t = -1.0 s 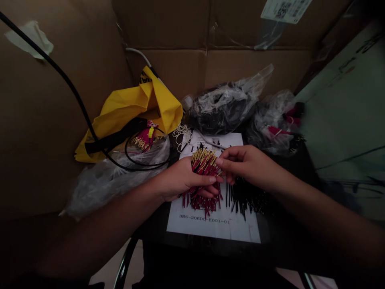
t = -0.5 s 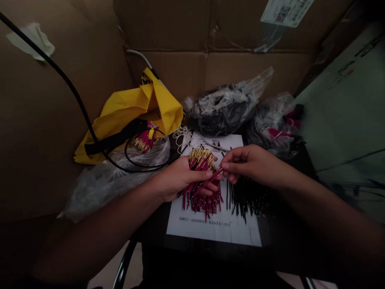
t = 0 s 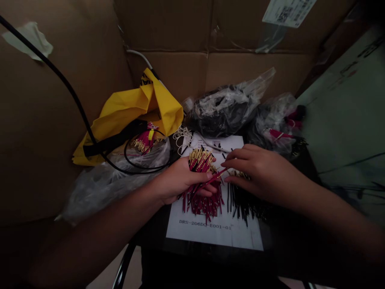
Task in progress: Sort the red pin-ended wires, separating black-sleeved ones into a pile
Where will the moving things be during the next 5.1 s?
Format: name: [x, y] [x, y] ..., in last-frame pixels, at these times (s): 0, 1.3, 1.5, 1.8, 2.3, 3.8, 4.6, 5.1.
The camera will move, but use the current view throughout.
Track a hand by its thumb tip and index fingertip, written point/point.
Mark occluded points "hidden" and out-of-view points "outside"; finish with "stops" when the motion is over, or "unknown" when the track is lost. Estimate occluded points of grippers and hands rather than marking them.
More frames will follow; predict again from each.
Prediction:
bundle of red and black pin-ended wires: [200, 169] [140, 169] [138, 177] [144, 178] [166, 184] [160, 186] [161, 181] [164, 182]
left hand: [217, 177]/[217, 173] [161, 169]/[158, 152] [156, 174]/[152, 158] [163, 176]/[159, 160] [185, 182]/[185, 172] [175, 182]/[173, 166] [172, 176]/[166, 159] [172, 174]/[169, 157]
right hand: [228, 177]/[224, 170] [189, 181]/[191, 182] [188, 181]/[190, 184] [184, 173]/[183, 175] [177, 174]/[183, 178] [181, 162]/[178, 163] [179, 194]/[187, 198] [182, 219]/[190, 235]

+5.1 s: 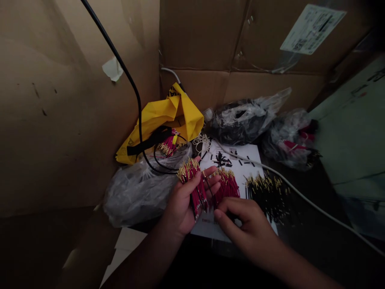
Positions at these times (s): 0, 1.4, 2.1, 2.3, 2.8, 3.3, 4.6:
bundle of red and black pin-ended wires: [193, 181] [201, 189] [201, 192] [200, 192] [176, 191] [169, 190] [190, 199]
single red pin-ended wire: hidden [216, 186] [222, 193] [222, 194] hidden hidden hidden
left hand: [203, 174]/[195, 159] [216, 186]/[215, 169] [217, 187]/[219, 176] [216, 188]/[219, 178] [190, 186]/[186, 174] [182, 185]/[179, 173] [209, 198]/[205, 180]
right hand: [214, 214]/[221, 228] [219, 201]/[225, 212] [226, 201]/[230, 215] [228, 202]/[232, 216] [226, 199]/[230, 210] [211, 192]/[216, 198] [208, 191]/[208, 187]

